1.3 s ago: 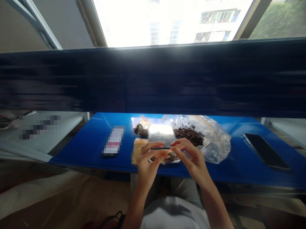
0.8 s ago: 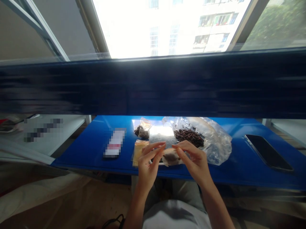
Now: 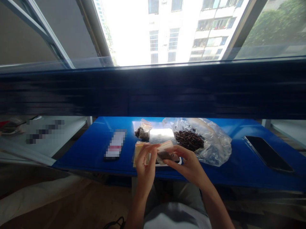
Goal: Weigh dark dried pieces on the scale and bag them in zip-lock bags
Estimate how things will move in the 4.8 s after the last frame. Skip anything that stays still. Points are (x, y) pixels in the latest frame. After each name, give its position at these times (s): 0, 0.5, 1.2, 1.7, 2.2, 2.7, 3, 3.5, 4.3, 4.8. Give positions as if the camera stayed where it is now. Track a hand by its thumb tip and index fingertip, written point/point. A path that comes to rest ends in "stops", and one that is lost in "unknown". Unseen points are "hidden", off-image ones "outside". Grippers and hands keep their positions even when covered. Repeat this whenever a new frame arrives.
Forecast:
small filled zip-lock bag: (165, 153) (167, 149) (168, 154) (171, 160) (174, 158) (175, 161) (173, 158) (173, 157) (175, 164) (175, 161)
left hand: (156, 149)/(159, 147) (163, 151)/(162, 150) (165, 152)/(165, 154) (168, 155)/(168, 156) (165, 154)/(167, 158) (161, 151)/(160, 148) (160, 150)/(159, 150) (165, 152)/(165, 151) (171, 152)/(171, 154) (171, 149)/(172, 153)
right hand: (164, 160)/(165, 154) (169, 155)/(169, 150) (171, 154)/(172, 156) (170, 156)/(172, 149) (168, 162)/(171, 145) (170, 159)/(178, 146) (174, 153)/(178, 141) (174, 151)/(179, 140) (168, 159)/(171, 146) (167, 160)/(168, 144)

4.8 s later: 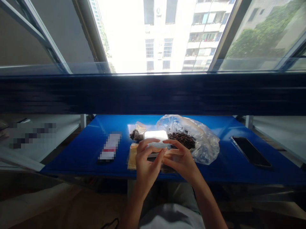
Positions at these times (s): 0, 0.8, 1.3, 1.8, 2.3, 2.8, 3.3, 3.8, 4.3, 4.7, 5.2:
small filled zip-lock bag: (167, 159) (139, 134) stops
small clear plastic cup: hidden (180, 158) (180, 157) (182, 159) (181, 157) (161, 140) (158, 141) stops
left hand: (164, 148)/(164, 152) (137, 121)/(136, 121) (134, 119)/(133, 119) (133, 120)/(132, 120) (134, 120)/(133, 121) (133, 121)/(133, 123) (127, 119)/(130, 119) (129, 120)/(133, 121) (130, 120)/(134, 122) (130, 120)/(133, 122) (128, 120)/(132, 123)
right hand: (160, 159)/(161, 144) (178, 159)/(179, 152) (178, 162)/(178, 150) (177, 161)/(179, 149) (179, 161)/(179, 151) (158, 139)/(158, 126) (172, 136)/(169, 129) (185, 141)/(179, 138) (183, 141)/(182, 138) stops

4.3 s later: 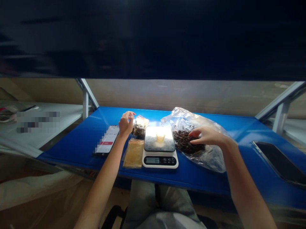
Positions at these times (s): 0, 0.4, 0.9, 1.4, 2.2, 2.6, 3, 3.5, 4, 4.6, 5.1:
pinch of dark dried pieces: hidden hidden hidden hidden hidden hidden hidden hidden hidden (185, 134) (174, 129)
left hand: (131, 113)/(135, 116) (130, 113)/(135, 116) (128, 113)/(134, 117) (129, 114)/(134, 119) (128, 113)/(134, 118) (129, 114)/(135, 119) (129, 114)/(135, 119) (138, 119)/(139, 124) stops
right hand: (191, 142)/(189, 138) (190, 142)/(190, 140) (189, 140)/(188, 139) (186, 139)/(186, 135) (186, 137)/(184, 134) (188, 149)/(181, 137) (190, 143)/(184, 138) (184, 138)/(184, 136) (183, 132)/(184, 133) (184, 135)/(184, 134) (171, 129)/(172, 129)

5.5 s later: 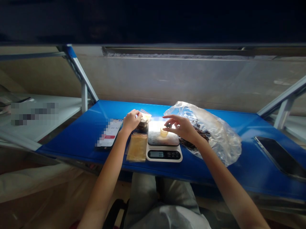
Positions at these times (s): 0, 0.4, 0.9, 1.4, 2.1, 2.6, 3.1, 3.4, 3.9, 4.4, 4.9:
right hand: (164, 129)/(162, 119) (164, 130)/(161, 118) (181, 123)/(180, 120) (180, 134)/(175, 128) (177, 134)/(175, 124) (176, 134)/(175, 123) (176, 133)/(175, 125) (179, 131)/(175, 125) (179, 129)/(175, 124) (180, 125)/(177, 123) (180, 130)/(180, 127)

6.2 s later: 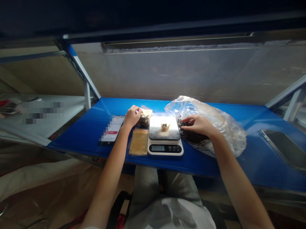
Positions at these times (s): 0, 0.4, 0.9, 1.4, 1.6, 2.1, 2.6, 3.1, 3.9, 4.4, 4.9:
right hand: (182, 127)/(182, 123) (183, 126)/(182, 124) (185, 122)/(183, 120) (187, 118)/(182, 116) (185, 118)/(182, 116) (182, 117)/(181, 115) (180, 122)/(179, 117) (180, 125)/(179, 117) (183, 123)/(181, 116) (184, 125)/(181, 121) (182, 121)/(181, 118)

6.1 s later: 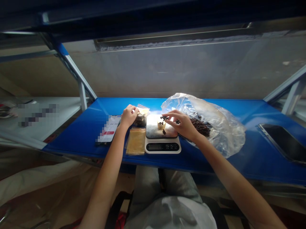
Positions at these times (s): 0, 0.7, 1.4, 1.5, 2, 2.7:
right hand: (166, 120)/(161, 117) (166, 121)/(160, 114) (167, 121)/(159, 114) (168, 121)/(160, 115) (164, 132)/(164, 130) (165, 133)/(164, 131)

